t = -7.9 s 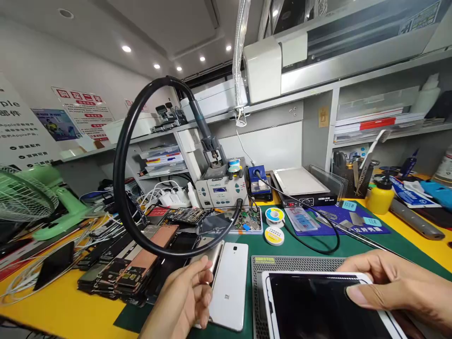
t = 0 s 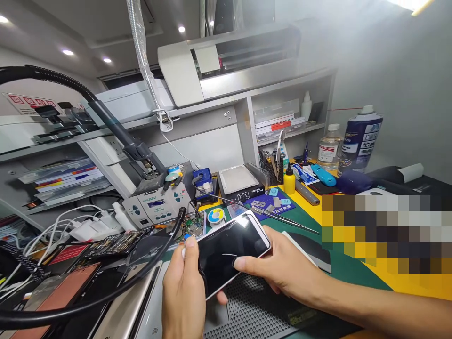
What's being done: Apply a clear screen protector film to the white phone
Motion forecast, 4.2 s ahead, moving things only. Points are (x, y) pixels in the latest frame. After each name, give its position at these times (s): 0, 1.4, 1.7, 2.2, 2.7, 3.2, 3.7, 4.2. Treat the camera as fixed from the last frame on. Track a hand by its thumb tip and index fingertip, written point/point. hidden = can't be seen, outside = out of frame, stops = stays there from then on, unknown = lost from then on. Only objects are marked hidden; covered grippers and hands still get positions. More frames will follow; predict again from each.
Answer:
white phone with black screen: (227, 254) (236, 217) (237, 219) (237, 217) (234, 222) (225, 221) (234, 221) (231, 235)
left hand: (201, 237)/(210, 254) (250, 221)/(241, 214) (239, 220)/(238, 237) (240, 214)/(235, 207) (223, 219)/(238, 226) (228, 225)/(212, 214) (205, 219)/(210, 218) (210, 220)/(215, 211)
right hand: (236, 261)/(243, 248) (255, 216)/(249, 232) (254, 220)/(252, 239) (254, 218)/(245, 234) (252, 223)/(248, 241) (251, 224)/(237, 238) (254, 224)/(243, 238) (245, 233)/(245, 248)

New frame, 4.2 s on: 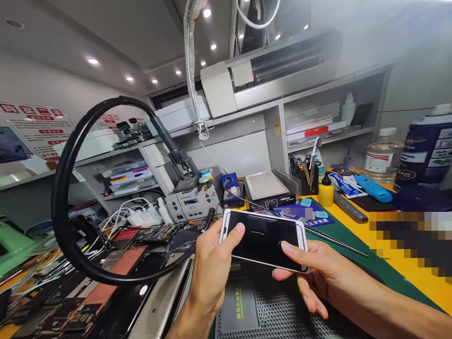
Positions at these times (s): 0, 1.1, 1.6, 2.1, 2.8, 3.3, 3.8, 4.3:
white phone with black screen: (263, 240) (260, 248) (279, 253) (280, 250) (274, 248) (266, 259) (255, 266) (239, 259)
left hand: (244, 222)/(247, 215) (252, 239)/(242, 227) unknown
right hand: (278, 240)/(277, 255) (287, 246)/(282, 255) (290, 240)/(286, 227) (302, 220)/(291, 232) (296, 221)/(279, 220) (291, 222)/(272, 231) (288, 231)/(274, 251) (281, 260)/(266, 279)

